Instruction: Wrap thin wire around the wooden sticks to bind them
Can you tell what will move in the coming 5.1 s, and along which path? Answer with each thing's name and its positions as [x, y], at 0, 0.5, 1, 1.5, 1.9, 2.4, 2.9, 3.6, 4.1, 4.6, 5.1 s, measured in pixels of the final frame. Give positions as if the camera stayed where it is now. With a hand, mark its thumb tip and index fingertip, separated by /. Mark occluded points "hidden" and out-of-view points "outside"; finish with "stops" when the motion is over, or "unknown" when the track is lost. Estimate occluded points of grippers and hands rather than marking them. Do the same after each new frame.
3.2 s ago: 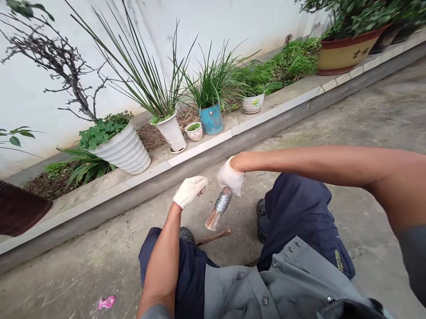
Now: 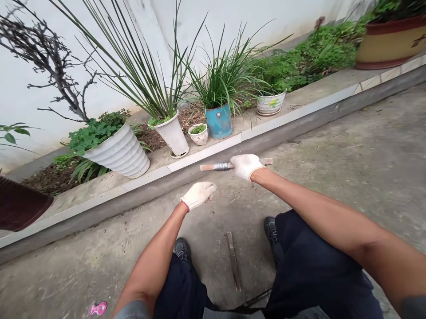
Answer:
wooden stick with silver wire coil: [233, 165] [224, 187] [233, 169] [222, 175] [224, 172] [226, 168] [234, 199] [232, 168] [229, 163] [230, 192] [222, 176]
flat brown wooden stick: [234, 261] [232, 265] [239, 261] [240, 257] [235, 250] [233, 243] [217, 234] [212, 215] [220, 218] stops
left hand: [216, 188]/[215, 195] [211, 190]/[210, 198] [209, 192]/[210, 197] [211, 189]/[212, 195] [213, 198]/[211, 205] [215, 194]/[217, 199] [215, 198]/[215, 202] [209, 191]/[210, 196] [207, 189]/[209, 192] [202, 187]/[203, 191] [212, 192]/[213, 196]
right hand: [235, 169]/[235, 169] [231, 194]/[232, 190] [234, 171]/[235, 172] [225, 186]/[229, 182] unknown

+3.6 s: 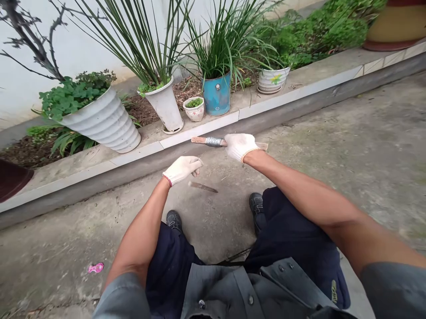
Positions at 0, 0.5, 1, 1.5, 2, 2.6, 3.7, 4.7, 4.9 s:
wooden stick with silver wire coil: [226, 144] [224, 139] [222, 167] [216, 151] [218, 145] [220, 137] [220, 142] [231, 148] [228, 147]
flat brown wooden stick: [204, 187] [212, 189] [214, 190] [215, 190] [218, 188] [218, 192] [218, 188] [210, 189] [209, 185]
left hand: [202, 164]/[203, 169] [201, 162]/[202, 166] [195, 160]/[196, 165] [205, 166]/[206, 170] [206, 170]/[204, 177] [210, 168]/[210, 176] [209, 170]/[207, 180] [204, 167]/[201, 175] [202, 168]/[199, 176]
right hand: [227, 147]/[228, 145] [225, 146]/[228, 143] [232, 171]/[231, 170] [218, 157]/[220, 154] unknown

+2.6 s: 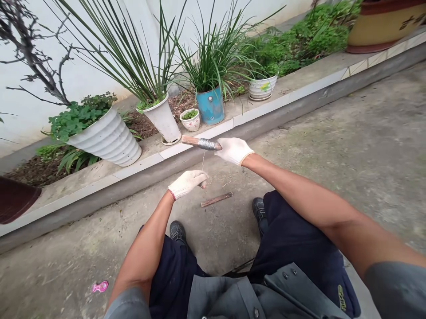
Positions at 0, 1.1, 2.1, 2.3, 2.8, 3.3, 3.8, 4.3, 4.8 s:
wooden stick with silver wire coil: [215, 146] [221, 154] [223, 160] [218, 160] [206, 160] [199, 186] [216, 164] [200, 189] [208, 179]
flat brown wooden stick: [216, 199] [216, 196] [209, 197] [207, 193] [202, 200] [203, 203] [225, 227] [199, 207] [221, 196]
left hand: [207, 176]/[208, 184] [206, 178]/[205, 188] [201, 175]/[199, 184] [199, 177]/[197, 185] [202, 177]/[202, 184] [203, 180]/[204, 183] [205, 184]/[203, 192] [205, 188]/[202, 191] [206, 194]/[200, 190]
right hand: [216, 153]/[219, 151] [220, 155]/[221, 153] [231, 161]/[229, 159] unknown

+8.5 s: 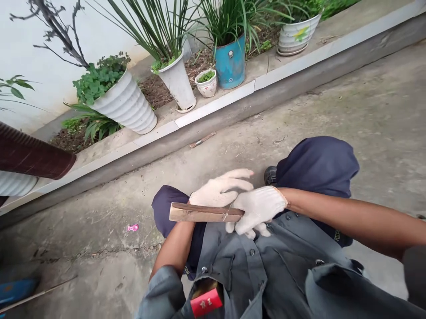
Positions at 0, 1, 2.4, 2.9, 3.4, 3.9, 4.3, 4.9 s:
flat brown wooden stick: [220, 214] [237, 177] [227, 169] [227, 166] [226, 166] [238, 143] [225, 138] [228, 150]
left hand: [238, 195]/[239, 182] [229, 182]/[227, 191] [218, 176]/[219, 183] [213, 172]/[214, 176] [212, 173]/[215, 178] [216, 161]/[215, 169] [217, 147]/[217, 154] [213, 153]/[212, 157]
right hand: [239, 235]/[231, 234] [248, 190]/[252, 185] [221, 181]/[232, 179] [227, 175]/[231, 170] [221, 176]/[231, 169] [239, 150]/[237, 148] [229, 145]/[232, 142] [234, 152]/[232, 154]

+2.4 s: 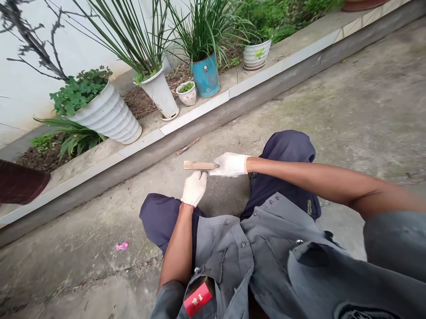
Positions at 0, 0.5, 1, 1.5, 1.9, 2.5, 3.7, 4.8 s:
flat brown wooden stick: [213, 166] [213, 163] [212, 164] [221, 143] [208, 139] [213, 150] [212, 149] [216, 134]
left hand: [206, 174]/[207, 180] [201, 171]/[202, 174] [201, 172]/[203, 177] [203, 160]/[203, 167] [202, 147]/[203, 154] [199, 154]/[199, 158] [204, 150]/[204, 160] [205, 151]/[204, 157]
right hand: [208, 176]/[219, 175] [214, 172]/[217, 168] [208, 172]/[217, 167] [222, 149]/[220, 148] [212, 144]/[215, 142] [218, 152]/[216, 153] [211, 151]/[217, 150] [215, 138]/[219, 138]

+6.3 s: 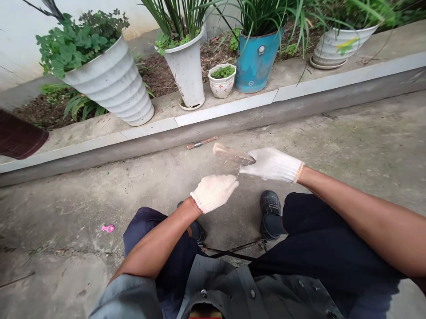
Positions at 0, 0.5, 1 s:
flat brown wooden stick: [246, 159] [258, 203] [266, 169]
right hand: [242, 172]/[251, 171] [265, 212]/[267, 206] [259, 180]/[258, 179]

